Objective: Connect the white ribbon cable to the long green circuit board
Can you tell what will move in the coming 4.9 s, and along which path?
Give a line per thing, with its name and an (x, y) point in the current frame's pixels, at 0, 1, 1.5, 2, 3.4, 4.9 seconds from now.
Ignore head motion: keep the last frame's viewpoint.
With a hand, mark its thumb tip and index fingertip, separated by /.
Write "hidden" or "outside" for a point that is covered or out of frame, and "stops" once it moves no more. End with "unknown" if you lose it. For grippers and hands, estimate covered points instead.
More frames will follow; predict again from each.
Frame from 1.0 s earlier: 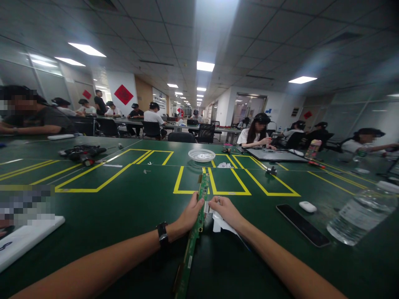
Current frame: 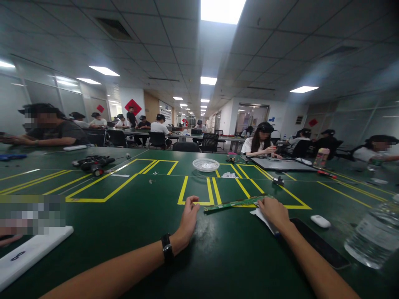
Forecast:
long green circuit board: (240, 203) (255, 196) (250, 192) (250, 191) (251, 192) (243, 229)
left hand: (198, 204)/(199, 200) (207, 213)/(208, 209) (206, 214)/(208, 211) (206, 216)/(209, 213) (213, 221)/(216, 223) (212, 217)/(214, 217)
right hand: (259, 201)/(262, 206) (256, 202)/(255, 196) (256, 201)/(257, 195) (257, 200)/(258, 202) (257, 200)/(258, 197) (235, 211)/(240, 204)

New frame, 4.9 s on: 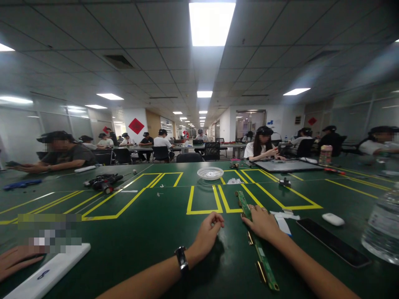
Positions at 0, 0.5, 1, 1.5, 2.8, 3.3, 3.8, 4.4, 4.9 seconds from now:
long green circuit board: (254, 233) (248, 220) (218, 235) (219, 237) (219, 244) stops
white ribbon cable: (282, 222) (282, 222) (282, 222) (243, 223) (245, 231) (246, 237) (244, 235) stops
left hand: (221, 222)/(224, 222) (221, 218)/(219, 213) (217, 213)/(215, 210) stops
right hand: (244, 216)/(248, 208) (250, 223)/(240, 211) (252, 209)/(251, 206) (241, 223)/(243, 224) (238, 223)/(237, 226) (227, 223)/(230, 227) (228, 221)/(226, 222) stops

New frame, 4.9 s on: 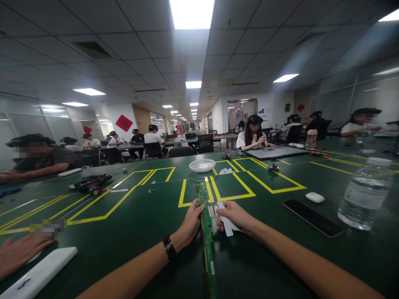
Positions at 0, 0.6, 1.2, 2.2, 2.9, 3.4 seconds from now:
long green circuit board: (206, 233) (204, 233) (205, 233) (204, 234) (239, 199) (241, 196)
white ribbon cable: (226, 222) (226, 226) (228, 229) (230, 232) (278, 212) (278, 212)
left hand: (206, 204)/(206, 201) (205, 204)/(207, 202) (207, 205)/(210, 202) (208, 207)/(209, 203) (196, 200)/(197, 197) (200, 201)/(202, 199)
right hand: (215, 210)/(215, 211) (213, 214)/(212, 216) (213, 212)/(214, 216) (210, 213)/(214, 219) (257, 193)/(256, 191) (254, 193)/(253, 191)

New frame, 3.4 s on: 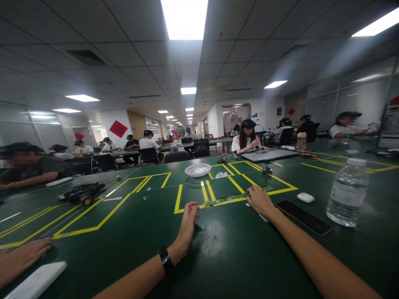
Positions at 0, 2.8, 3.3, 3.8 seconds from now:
right hand: (248, 196)/(248, 194) (240, 198)/(239, 195) (236, 200)/(234, 192) unknown

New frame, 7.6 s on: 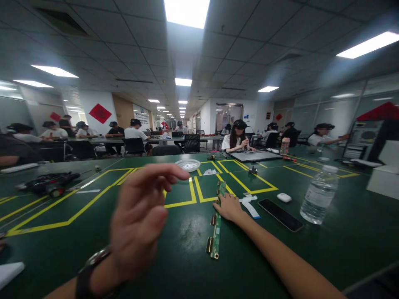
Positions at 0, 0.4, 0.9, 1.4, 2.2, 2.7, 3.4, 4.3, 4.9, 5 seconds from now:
long green circuit board: (218, 218) (229, 218) (208, 220) (188, 221) (190, 226) (190, 228) stops
white ribbon cable: (249, 206) (249, 206) (249, 206) (237, 209) (223, 216) (215, 228) (216, 227) (216, 227) (218, 231) (218, 231)
left hand: (173, 207)/(176, 181) (204, 203)/(203, 202) (200, 197)/(200, 197) (191, 200)/(195, 205) (193, 201)/(196, 206) (193, 201)/(197, 205) (194, 202)/(199, 206) (195, 202)/(199, 206) stops
right hand: (214, 202)/(219, 197) (220, 205)/(217, 200) (211, 199)/(208, 195) (235, 198)/(237, 196) (213, 203)/(212, 201) (201, 209)/(202, 211) stops

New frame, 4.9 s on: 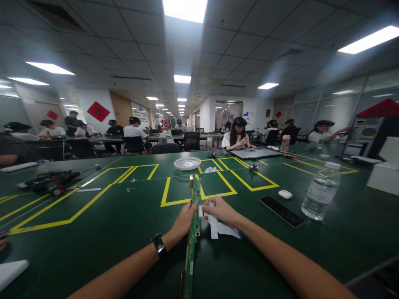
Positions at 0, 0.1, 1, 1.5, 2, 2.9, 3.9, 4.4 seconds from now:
long green circuit board: (194, 227) (194, 227) (221, 198) (219, 196) (218, 195) (220, 179) (214, 185) (217, 210)
white ribbon cable: (221, 228) (221, 227) (244, 207) stops
left hand: (199, 202)/(202, 204) (198, 202)/(202, 205) (173, 190)/(179, 190) (178, 191)/(183, 192) (179, 191)/(183, 192) (180, 191)/(184, 193) (183, 192)/(186, 193) (190, 198)/(193, 198)
right hand: (202, 209)/(203, 210) (202, 208)/(203, 210) (241, 186)/(243, 190) (236, 191)/(236, 191) (237, 190)/(236, 187) (238, 191)/(235, 184) (201, 197)/(201, 195) (205, 206)/(210, 201)

